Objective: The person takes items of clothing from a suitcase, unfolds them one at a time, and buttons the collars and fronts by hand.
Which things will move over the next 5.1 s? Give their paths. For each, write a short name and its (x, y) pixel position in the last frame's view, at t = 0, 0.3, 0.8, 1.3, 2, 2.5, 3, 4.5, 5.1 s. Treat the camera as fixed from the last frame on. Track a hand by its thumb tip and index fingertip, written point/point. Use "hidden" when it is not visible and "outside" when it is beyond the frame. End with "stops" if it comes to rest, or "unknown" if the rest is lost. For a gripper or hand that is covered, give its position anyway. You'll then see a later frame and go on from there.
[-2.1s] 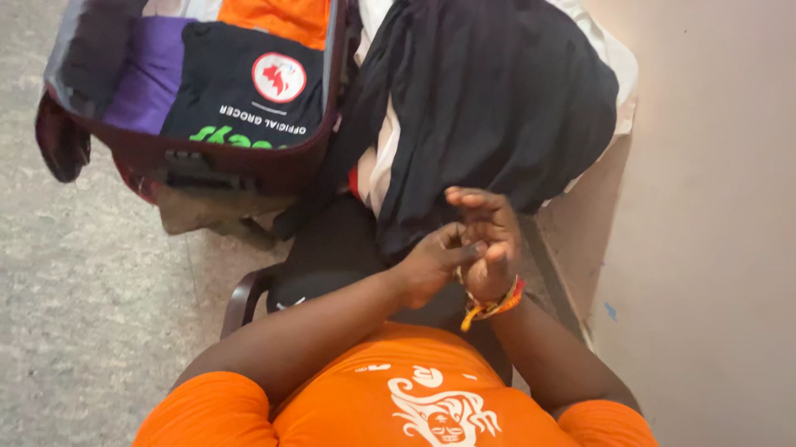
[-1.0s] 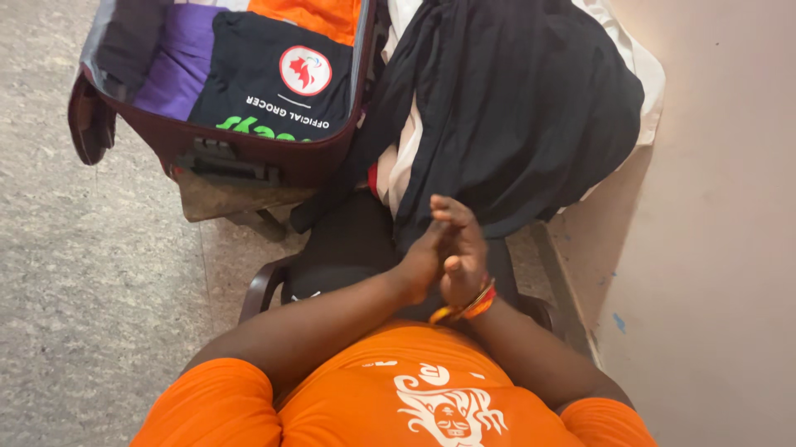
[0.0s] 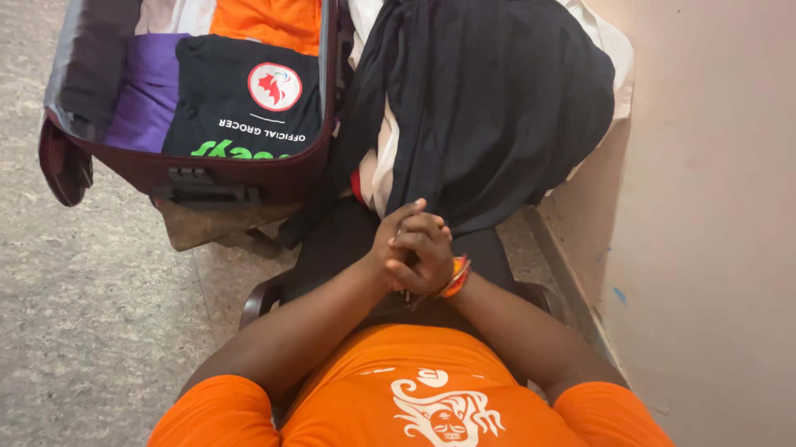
black T-shirt with grocer logo: (245, 99) (245, 99) (256, 98) (275, 80) (412, 171) (405, 187) (422, 183) (427, 177) (405, 206)
left hand: (409, 199)/(436, 217) (430, 182)/(441, 190) (261, 100)/(187, 49) (266, 39)/(250, 10) (436, 246)/(433, 213) (403, 203)/(392, 190) (337, 207)/(340, 192) (350, 209)/(354, 199) (399, 283)/(381, 277)
right hand: (390, 265)/(399, 242) (416, 225)/(426, 203) (443, 220)/(473, 170) (432, 219)/(456, 177) (444, 167)/(434, 160) (437, 168)/(423, 164) (513, 142)/(502, 141) (512, 145)/(521, 140) (494, 161)/(502, 150)

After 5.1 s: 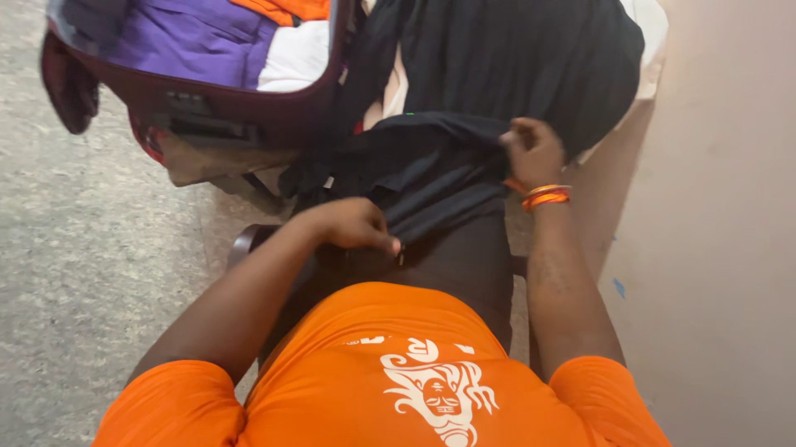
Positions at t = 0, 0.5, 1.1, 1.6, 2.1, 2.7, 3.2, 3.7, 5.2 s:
black T-shirt with grocer logo: (410, 174) (415, 172) (406, 220) (387, 235) (371, 230) (435, 173) (491, 195) (493, 100) (498, 86)
left hand: (395, 251)/(378, 244) (389, 246)/(373, 245) (332, 292)/(334, 263) (321, 302)/(320, 283) (309, 297)/(317, 276) (295, 279)/(327, 235) (326, 216)/(309, 146) unknown
right hand: (508, 138)/(518, 127) (459, 217)/(459, 195) (463, 296)/(473, 265) (367, 225)/(359, 181) (374, 220)/(367, 191) (644, 122)/(635, 95) (794, 272)/(763, 238) (653, 16)/(668, 11) (456, 200)/(465, 189)

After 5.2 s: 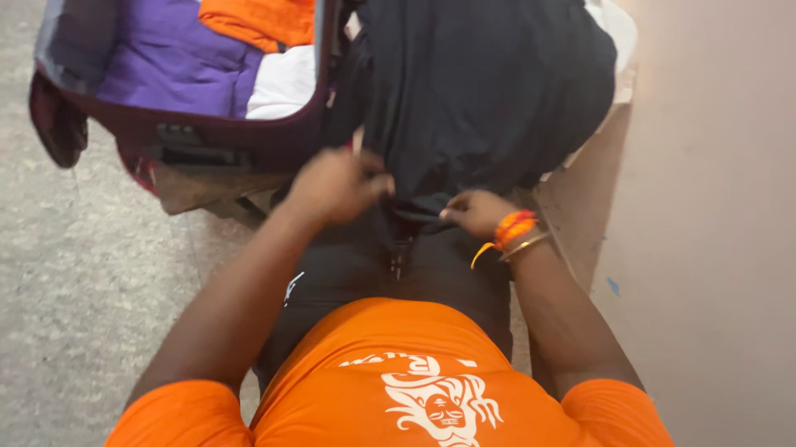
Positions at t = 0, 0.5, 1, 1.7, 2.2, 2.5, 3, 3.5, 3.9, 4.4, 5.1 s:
orange Jetstar polo shirt: (259, 21) (259, 21) outside (346, 21) (467, 186) (464, 212) (464, 223) (450, 236) (447, 227) (518, 257) (440, 242)
left hand: (387, 187)/(375, 179) (264, 59)/(252, 15) (252, 24)/(237, 15) outside (400, 185)/(394, 184) (405, 224)/(411, 208) (398, 253)/(403, 257) (402, 265)/(396, 251) (389, 241)/(390, 227) (332, 148)/(341, 136) (392, 196)/(391, 147)
right hand: (446, 208)/(454, 197) (417, 223)/(427, 216) (411, 223)/(424, 222) (398, 183)/(397, 153) (522, 159)/(501, 159) (509, 169)/(525, 161) (490, 256)/(496, 240) (469, 218)/(467, 200) (510, 170)/(513, 168) (694, 242)/(680, 242) (417, 186)/(420, 179)

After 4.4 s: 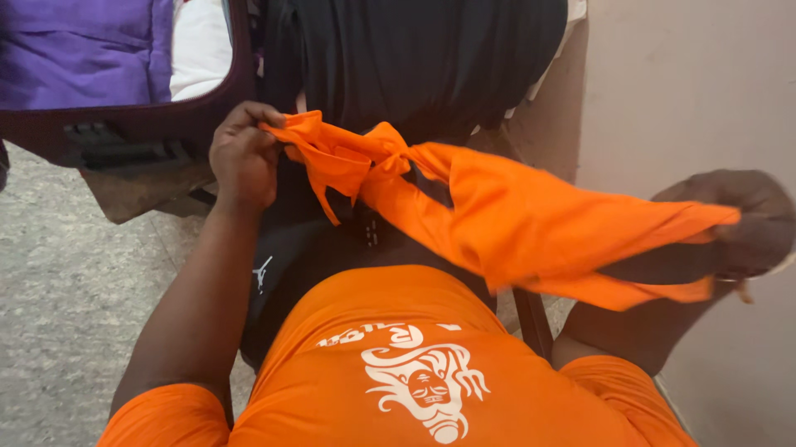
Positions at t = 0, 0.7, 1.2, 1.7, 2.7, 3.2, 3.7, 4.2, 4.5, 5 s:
orange Jetstar polo shirt: (485, 214) (405, 211) (413, 183) (416, 256) (413, 52) (401, 59) (405, 65) (407, 72) (395, 75) (396, 117)
left hand: (270, 131)/(276, 116) (341, 173)/(330, 118) (322, 147)/(321, 135) (270, 104)/(255, 53) (371, 25)/outside (365, 177)/(348, 173) (340, 176)/(341, 157) (325, 209)/(293, 223) (347, 129)/(336, 132) outside
right hand: (664, 165)/(651, 167) (372, 156)/(374, 148) (485, 161)/(487, 151) (639, 311)/(626, 275) (496, 24)/(514, 0) (428, 156)/(449, 144) (493, 147)/(505, 131) (483, 158)/(489, 159) (402, 144)/(399, 141) outside

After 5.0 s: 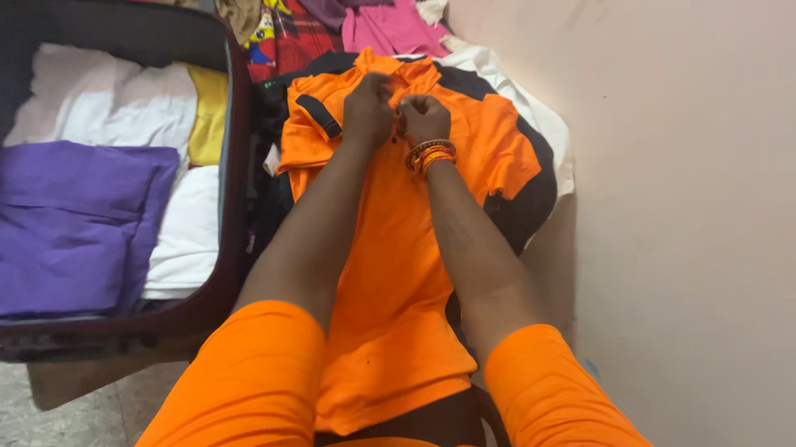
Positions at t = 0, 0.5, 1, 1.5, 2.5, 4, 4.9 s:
left hand: (383, 96)/(385, 88) (383, 117)/(381, 113) (389, 119)/(389, 114) (386, 113)/(385, 109) (385, 113)/(384, 111) (391, 135)/(386, 128) (388, 133)/(381, 125)
right hand: (403, 104)/(402, 107) (408, 105)/(407, 106) (399, 111)/(402, 117) (396, 108)/(398, 117) (399, 109)/(398, 113) (409, 107)/(408, 113) (395, 127)/(397, 128)

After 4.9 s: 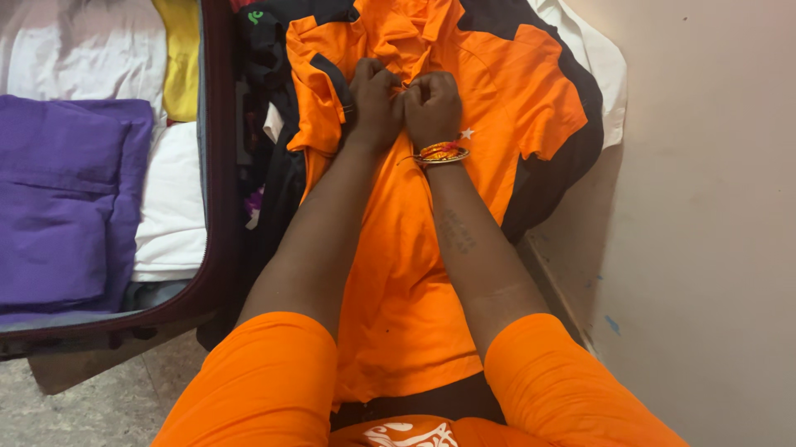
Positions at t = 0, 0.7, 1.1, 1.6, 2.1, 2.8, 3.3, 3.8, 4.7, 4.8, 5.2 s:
orange Jetstar polo shirt: (405, 196) (402, 200) (402, 194) (401, 186) (403, 189) (402, 186) (410, 185) (408, 204) (450, 390) stops
purple garment: (70, 204) (70, 204) (70, 204) (70, 204) (70, 204) (70, 204) (70, 204) (70, 204) (70, 204) (84, 212) (53, 208)
left hand: (403, 93)/(395, 84) (400, 88)/(397, 79) (401, 79)/(394, 73) (399, 81)/(394, 74) (402, 80)/(398, 71) (393, 85)/(396, 81) (376, 70)/(384, 43) (268, 116)/(262, 79) (207, 173)/(131, 101) (178, 154)/(135, 111) (53, 127)/(33, 124)
right hand: (413, 86)/(415, 88) (418, 80)/(417, 82) (423, 74)/(418, 76) (408, 76)/(413, 80) (414, 72)/(413, 79) (417, 66)/(416, 71) (443, 65)/(444, 57) (580, 102)/(584, 104) (421, 367)/(422, 325) (421, 347)/(423, 310) (408, 329)/(408, 307)

